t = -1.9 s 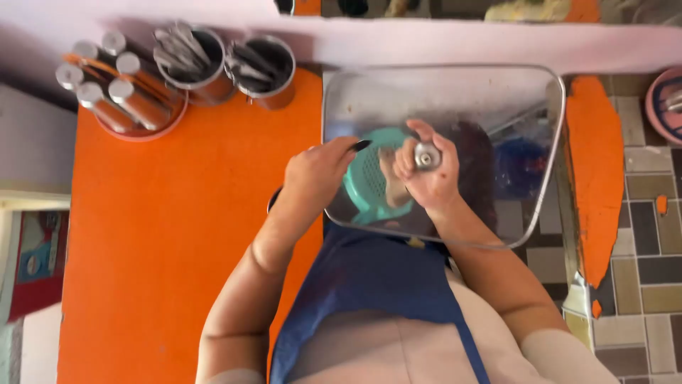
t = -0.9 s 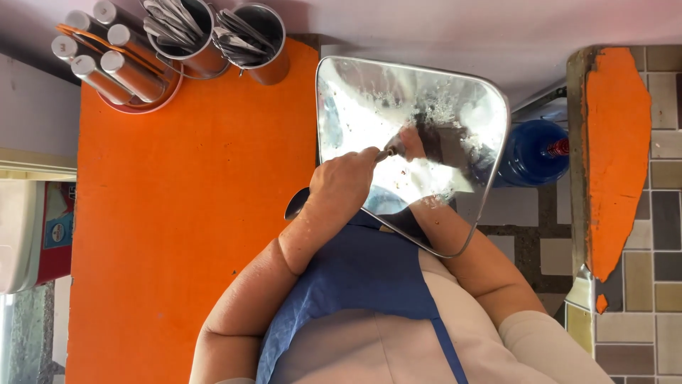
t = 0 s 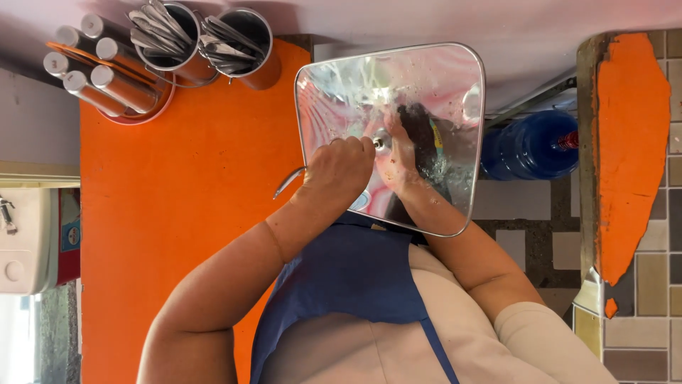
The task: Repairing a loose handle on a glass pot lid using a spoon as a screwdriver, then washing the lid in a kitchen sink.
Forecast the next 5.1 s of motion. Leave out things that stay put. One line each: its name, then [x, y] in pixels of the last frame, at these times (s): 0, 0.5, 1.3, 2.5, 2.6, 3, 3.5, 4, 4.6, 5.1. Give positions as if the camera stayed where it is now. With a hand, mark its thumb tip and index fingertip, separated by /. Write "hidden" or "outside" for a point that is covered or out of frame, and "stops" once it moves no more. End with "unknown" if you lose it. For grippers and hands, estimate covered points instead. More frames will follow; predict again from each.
rectangular glass pot lid with metal knob: [383, 141] [389, 135] [377, 147] [374, 143] [375, 142] [384, 135] [381, 135] [390, 133] [397, 132] [395, 137]
metal spoon: [325, 165] [329, 138] [319, 169] [313, 160] [316, 158] [331, 136] [323, 146] [331, 127] [337, 142] [330, 113]
left hand: [356, 158]/[358, 163] [373, 133]/[367, 139] [362, 158]/[360, 162] [351, 156]/[350, 161] [353, 154]/[351, 163] [376, 130]/[365, 143] [364, 141]/[362, 144] [373, 130]/[373, 138] [381, 135]/[378, 143] [376, 127]/[379, 118]
right hand: [392, 117]/[381, 108] [393, 117]/[372, 102] [390, 137]/[370, 121] [369, 123]/[369, 128] [370, 121]/[370, 129] [393, 115]/[374, 99] [386, 118]/[378, 103] [397, 113]/[380, 95] [403, 116]/[388, 94] [400, 118]/[380, 95]

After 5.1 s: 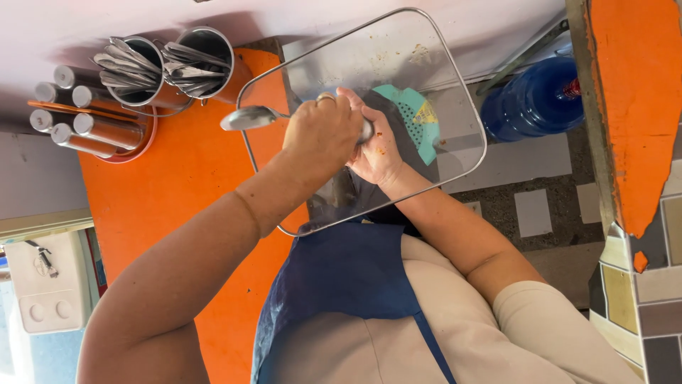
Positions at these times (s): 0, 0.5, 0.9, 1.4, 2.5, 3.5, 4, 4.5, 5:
rectangular glass pot lid with metal knob: [364, 128] [362, 127] [389, 127] [392, 140] [415, 164] [437, 165] [435, 167] [424, 175] [418, 176]
metal spoon: [290, 119] [283, 136] [313, 152] [328, 163] [346, 176] [363, 175] [367, 183] [365, 193] [361, 195]
left hand: [340, 124]/[342, 113] [341, 133]/[338, 132] [361, 142]/[358, 142] [373, 149]/[375, 145] [386, 165]/[395, 164] [397, 175]/[394, 181] [409, 171]/[396, 185] [398, 187]/[396, 199] [390, 187]/[387, 197]
right hand: [365, 108]/[341, 88] [367, 109]/[343, 85] [403, 109]/[390, 77] [401, 112]/[383, 122] [434, 150]/[407, 146] [457, 148]/[418, 153] [453, 151]/[420, 153] [439, 159]/[414, 161] [431, 160]/[410, 160]

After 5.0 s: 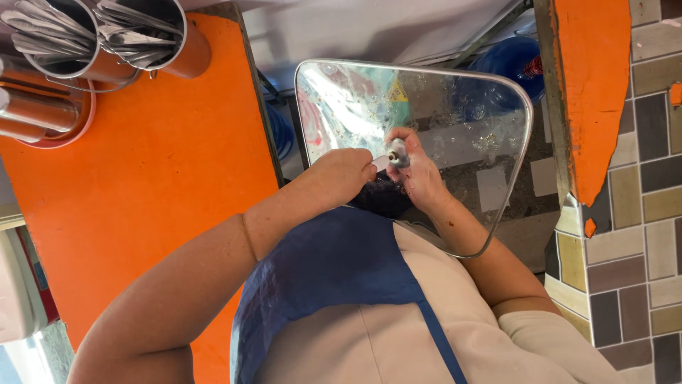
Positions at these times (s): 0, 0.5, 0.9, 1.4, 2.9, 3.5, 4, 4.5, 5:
metal spoon: [341, 175] [334, 176] [326, 165] [330, 180] [313, 195] [327, 179] stops
left hand: [371, 166]/[367, 176] [361, 164]/[365, 179] [366, 161]/[362, 164] [368, 163]/[374, 171] [329, 171]/[335, 168] [321, 186]/[344, 164] [313, 184]/[345, 168] [319, 183]/[342, 171] [327, 189]/[343, 176]

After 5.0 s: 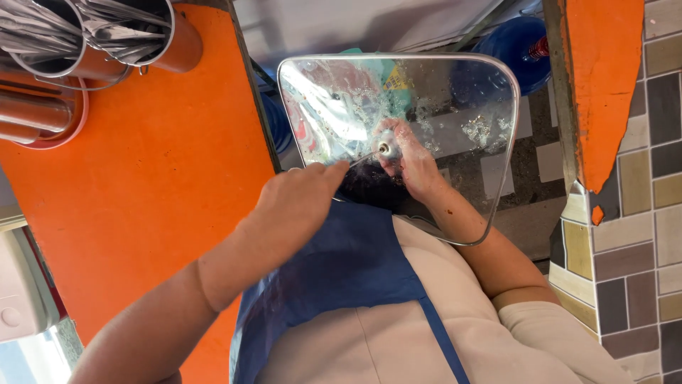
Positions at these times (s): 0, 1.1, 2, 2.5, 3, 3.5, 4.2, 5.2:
rectangular glass pot lid with metal knob: [389, 145] [388, 142] [392, 146] [395, 148] [395, 147] [400, 145] [398, 146] [393, 160]
metal spoon: [326, 176] [308, 194] [322, 164] [327, 173] [333, 179] [338, 183] [339, 192] [346, 217]
left hand: [323, 185]/[339, 171] [309, 203]/[321, 167] [330, 157]/[322, 164] [338, 177]/[339, 179] [344, 179]/[351, 168] [355, 175]/[367, 166] [360, 184]/[366, 175] [374, 200]/[389, 193]
right hand: [399, 125]/[377, 131] [397, 124]/[375, 129] [405, 127]/[382, 130] [409, 129]/[384, 134] [407, 129]/[382, 134] [413, 126]/[385, 132] [411, 133]/[389, 128] [409, 155]/[377, 137]

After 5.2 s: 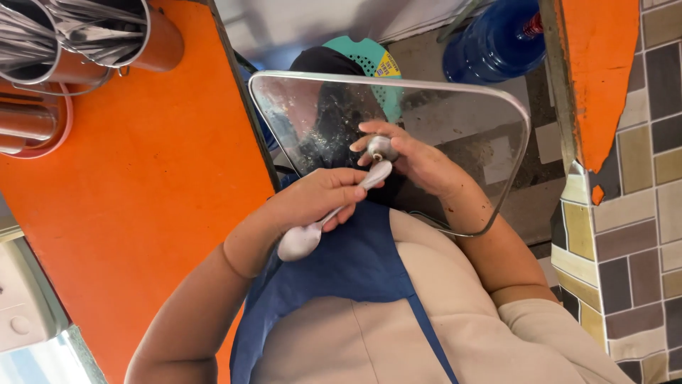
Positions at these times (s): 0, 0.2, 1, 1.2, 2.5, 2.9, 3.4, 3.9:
rectangular glass pot lid with metal knob: [382, 149] [394, 142] [390, 125] [369, 108] [317, 115] [323, 118] [338, 118] [346, 118]
metal spoon: [337, 210] [285, 177] [277, 162] [243, 145] [196, 115] [214, 122] [305, 135] [316, 138]
left hand: [364, 191]/[380, 183] [297, 147]/[297, 125] [296, 135]/[306, 127] [261, 118]/[275, 110] [215, 70]/[218, 131] [217, 82]/[259, 88] [323, 113]/[335, 118] [336, 115]/[343, 116]
right hand: [397, 143]/[364, 126] [407, 133]/[380, 126] [501, 98]/[525, 69] [489, 74]/[519, 35] [355, 103]/[347, 105] [361, 108]/[357, 109] [351, 120]/[349, 114] [356, 122]/[365, 119]

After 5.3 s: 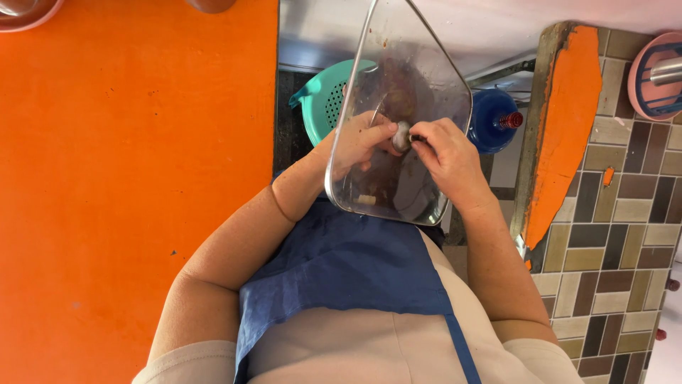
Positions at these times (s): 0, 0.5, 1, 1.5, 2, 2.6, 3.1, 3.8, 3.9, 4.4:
rectangular glass pot lid with metal knob: [401, 133] [399, 133] [398, 132] [398, 133] [395, 132] [394, 131] [394, 131] [407, 131] [409, 130] [414, 125]
metal spoon: [362, 142] [361, 141] [360, 140] [360, 140] [357, 140] [356, 140] [359, 141] [379, 132] [382, 131] hidden
left hand: [401, 125]/[398, 130] [400, 123]/[394, 130] [400, 123]/[394, 128] [398, 123]/[394, 130] [392, 121]/[389, 128] [390, 122]/[388, 130] [390, 123]/[389, 129] [398, 123]/[396, 128] [405, 119]/[404, 125] [412, 137]/[404, 126]

